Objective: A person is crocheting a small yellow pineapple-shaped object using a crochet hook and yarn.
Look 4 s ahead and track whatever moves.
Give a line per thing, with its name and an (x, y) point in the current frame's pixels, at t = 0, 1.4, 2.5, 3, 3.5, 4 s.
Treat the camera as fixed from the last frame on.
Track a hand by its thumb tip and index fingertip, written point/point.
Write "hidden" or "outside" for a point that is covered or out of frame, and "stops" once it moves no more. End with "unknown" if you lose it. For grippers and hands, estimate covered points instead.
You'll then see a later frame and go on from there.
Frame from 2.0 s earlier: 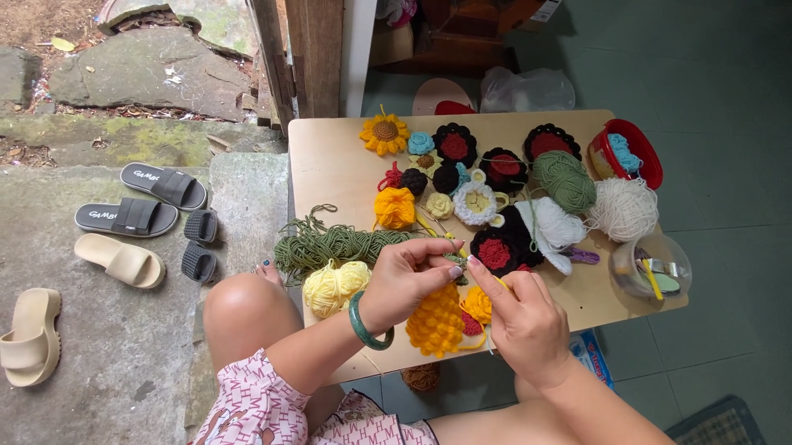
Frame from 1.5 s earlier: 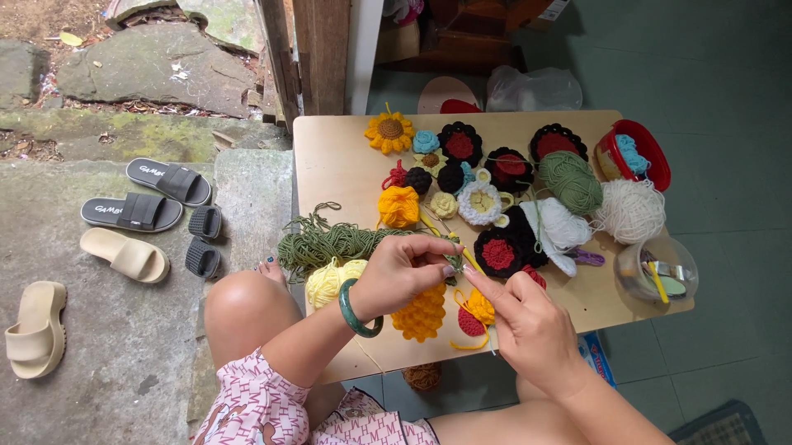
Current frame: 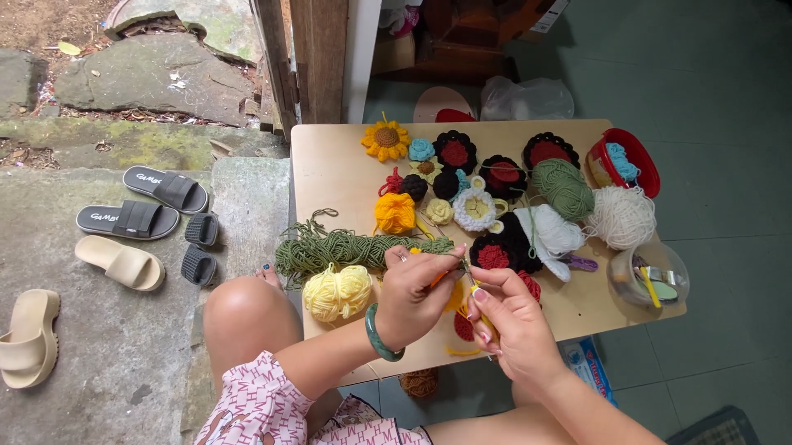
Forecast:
yellow crochet hook: (483, 309) (503, 293) (507, 302) (521, 314) (513, 310) (494, 302)
yellow crocheted pineapple with green leaves: (448, 292) (438, 309) (430, 311) (430, 309) (437, 309) (442, 317)
left hand: (454, 270)/(462, 265) (447, 275)/(452, 263) (447, 282)/(457, 266) (448, 282)/(459, 267) (455, 290)/(467, 269) (460, 290)/(471, 271)
right hand: (478, 294)/(471, 275) (504, 294)/(488, 286) (509, 303)/(492, 299) (495, 307)/(490, 303) (495, 309)/(492, 304) (496, 308)/(490, 298)

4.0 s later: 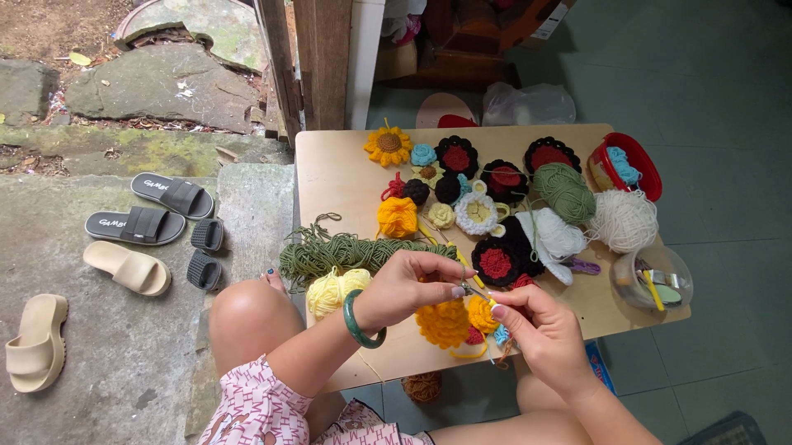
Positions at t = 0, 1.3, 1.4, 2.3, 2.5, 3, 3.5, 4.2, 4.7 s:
yellow crochet hook: (495, 304) (486, 301) (483, 293) (485, 297) (487, 292) (495, 291) (496, 294) (518, 302) (534, 259)
yellow crocheted pineapple with green leaves: (443, 319) (457, 301) (457, 305) (453, 296) (447, 300) (442, 303) (437, 310) (449, 314) (458, 293)
left hand: (461, 292)/(471, 273) (470, 283)/(471, 272) (469, 283)/(468, 274) (455, 273)/(457, 269) (453, 269)/(457, 240) (452, 275)/(461, 252) (454, 281)/(469, 256) (471, 294)/(475, 282) (467, 259)/(463, 265)
right hand: (497, 310)/(491, 300) (486, 296)/(479, 282) (484, 297)/(478, 280) (486, 293)/(484, 278) (491, 292)/(484, 276) (502, 297)/(489, 289) (499, 303)/(491, 294) (500, 302)/(498, 294) (467, 296)/(471, 289)

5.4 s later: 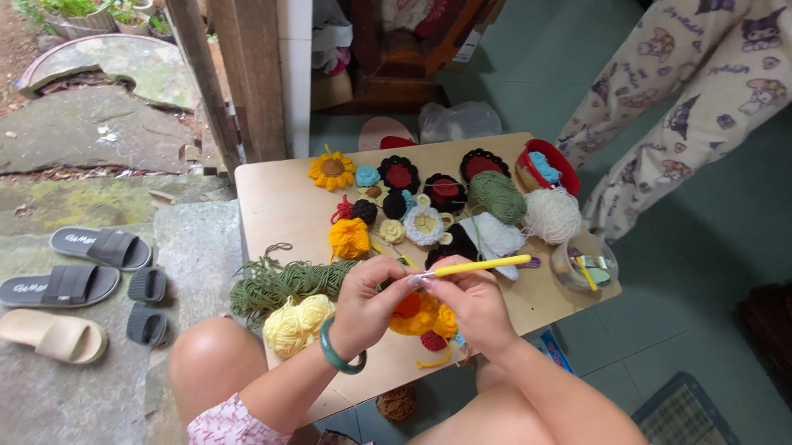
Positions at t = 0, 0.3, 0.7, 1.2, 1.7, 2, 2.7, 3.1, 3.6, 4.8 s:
yellow crochet hook: (478, 266) (445, 286) (438, 309) (408, 224) (414, 228) (435, 258) (423, 238) (421, 232) (423, 252) (429, 234)
yellow crocheted pineapple with green leaves: (413, 311) (403, 292) (398, 318) (419, 255) (394, 227) (377, 212) (386, 219) (395, 222) (402, 269) (402, 281)
left hand: (419, 280)/(410, 289) (397, 261)/(399, 267) (392, 266)/(395, 271) (368, 228)/(376, 230) (358, 237)/(367, 236) (374, 253)/(382, 257) (367, 245)/(376, 247) (365, 240)/(372, 241) (366, 235)/(373, 238) (365, 242)/(374, 246)
right hand: (421, 282)/(419, 277) (425, 301)/(410, 234) (401, 355)/(394, 250) (401, 273)/(445, 232) (407, 258)/(417, 242) (400, 263)/(397, 248) (405, 259)/(406, 257) (405, 265)/(408, 267) (391, 311)/(418, 245) (424, 296)/(404, 251)

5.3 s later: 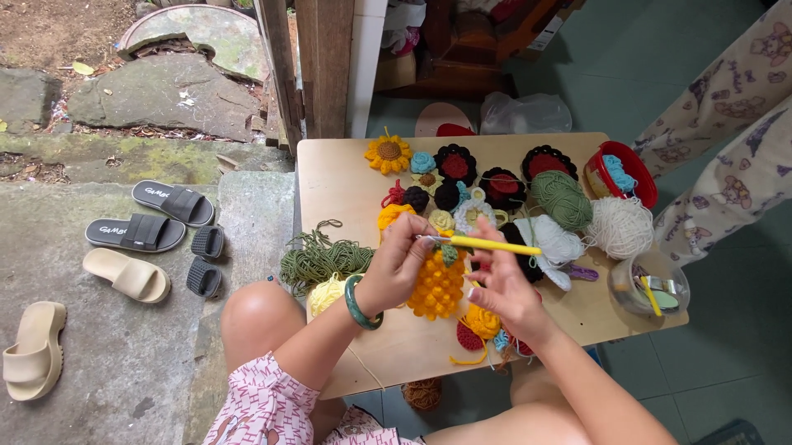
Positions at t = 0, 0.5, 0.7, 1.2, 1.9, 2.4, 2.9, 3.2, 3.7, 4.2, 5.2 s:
yellow crochet hook: (489, 245) (538, 290) (533, 300) (522, 351) (521, 349) (553, 309) (550, 298) (547, 305) (546, 309) (549, 326) (542, 348)
yellow crocheted pineapple with green leaves: (436, 284) (433, 316) (442, 316) (459, 333) (474, 324) (463, 302) (447, 329) (431, 325) (423, 320) (427, 317) (442, 335)
left hand: (428, 239)/(431, 242) (451, 282)/(470, 271) (438, 288)/(469, 268) (453, 296)/(485, 267) (470, 306)/(490, 276) (487, 307)/(484, 268) (475, 308)/(488, 275) (470, 304)/(482, 284) (458, 302)/(473, 289) (446, 298)/(472, 289) (470, 300)/(480, 276)
right hand: (469, 292)/(479, 227) (499, 290)/(491, 273) (490, 295)/(490, 284) (487, 324)/(480, 313) (495, 319)/(483, 315) (523, 301)/(523, 297) (525, 298)/(521, 291) (519, 306)/(513, 301) (517, 310)/(507, 306) (511, 317)/(502, 317) (511, 325)/(499, 329)

